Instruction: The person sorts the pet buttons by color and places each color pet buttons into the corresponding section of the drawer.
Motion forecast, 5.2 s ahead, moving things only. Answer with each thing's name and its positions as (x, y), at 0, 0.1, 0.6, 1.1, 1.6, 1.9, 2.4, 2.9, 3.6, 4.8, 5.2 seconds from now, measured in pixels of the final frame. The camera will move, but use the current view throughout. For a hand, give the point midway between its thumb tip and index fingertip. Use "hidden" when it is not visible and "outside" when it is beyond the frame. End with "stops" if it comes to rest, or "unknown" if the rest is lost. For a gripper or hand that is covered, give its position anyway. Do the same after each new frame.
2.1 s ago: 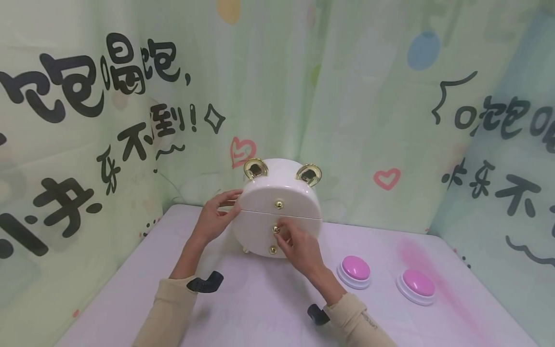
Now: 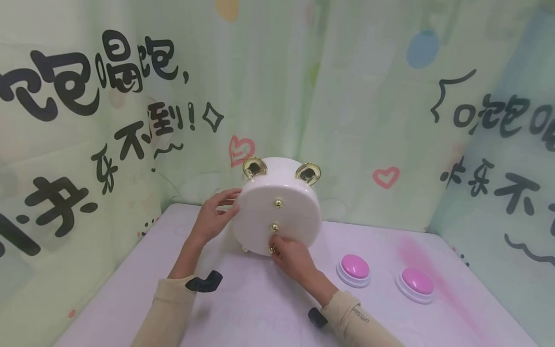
white bottom drawer with gold knob: (271, 246) (271, 245) (269, 247) (271, 253) (271, 261) (271, 265) stops
right hand: (282, 248) (282, 248) (281, 253) (281, 264) (280, 278) (280, 284) (279, 289) (277, 274) (307, 254) (346, 263) (352, 262)

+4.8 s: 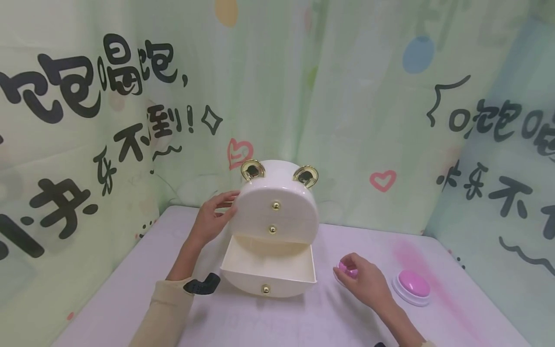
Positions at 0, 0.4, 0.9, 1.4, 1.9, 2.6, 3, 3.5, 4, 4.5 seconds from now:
pink pet button with white base: (348, 270) (349, 271) (350, 270) (349, 270) (350, 270) (351, 262) (346, 253) (333, 252) (314, 257) (304, 261)
right hand: (343, 264) (349, 264) (354, 268) (354, 267) (354, 266) (355, 258) (351, 247) (338, 248) (320, 255) (309, 258)

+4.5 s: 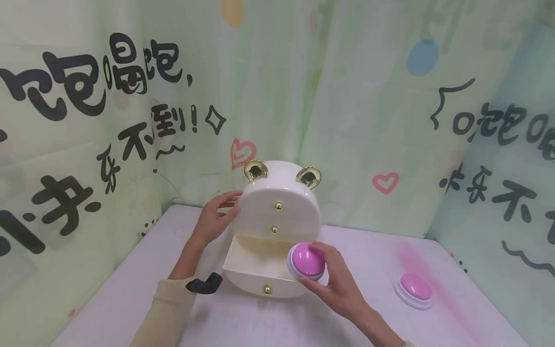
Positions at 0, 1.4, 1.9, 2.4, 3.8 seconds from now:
pink pet button with white base: (306, 262) (273, 266) stops
right hand: (311, 260) (328, 260) (350, 261) (372, 262) (413, 268)

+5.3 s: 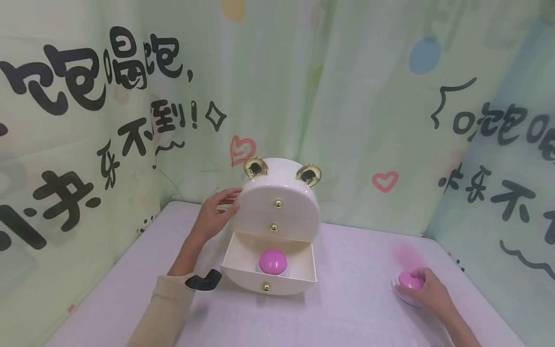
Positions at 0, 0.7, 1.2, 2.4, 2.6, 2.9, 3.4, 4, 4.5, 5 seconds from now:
pink pet button with white base: (410, 284) (412, 284) (406, 277) (376, 268) (372, 266) (363, 263) (352, 259) (332, 257) (313, 255) (300, 256)
right hand: (410, 276) (414, 274) (408, 267) (376, 265) (372, 264) (364, 262) (354, 258) (335, 256) (317, 255) (303, 254)

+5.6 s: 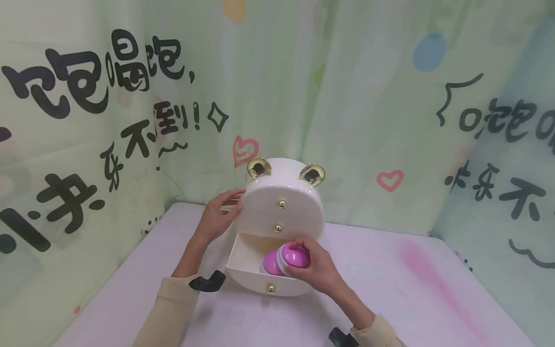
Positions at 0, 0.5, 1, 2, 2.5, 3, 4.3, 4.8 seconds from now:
white bottom drawer with gold knob: (273, 267) (273, 267) (273, 267) (273, 267) (273, 267) (274, 268) (274, 253) (274, 247)
pink pet button with white base: (294, 257) (290, 255) (284, 249) (278, 245) (278, 245) (278, 245) hidden hidden
right hand: (295, 255) (292, 251) (297, 248) (293, 266) (281, 287) (276, 290) (280, 261) (280, 253)

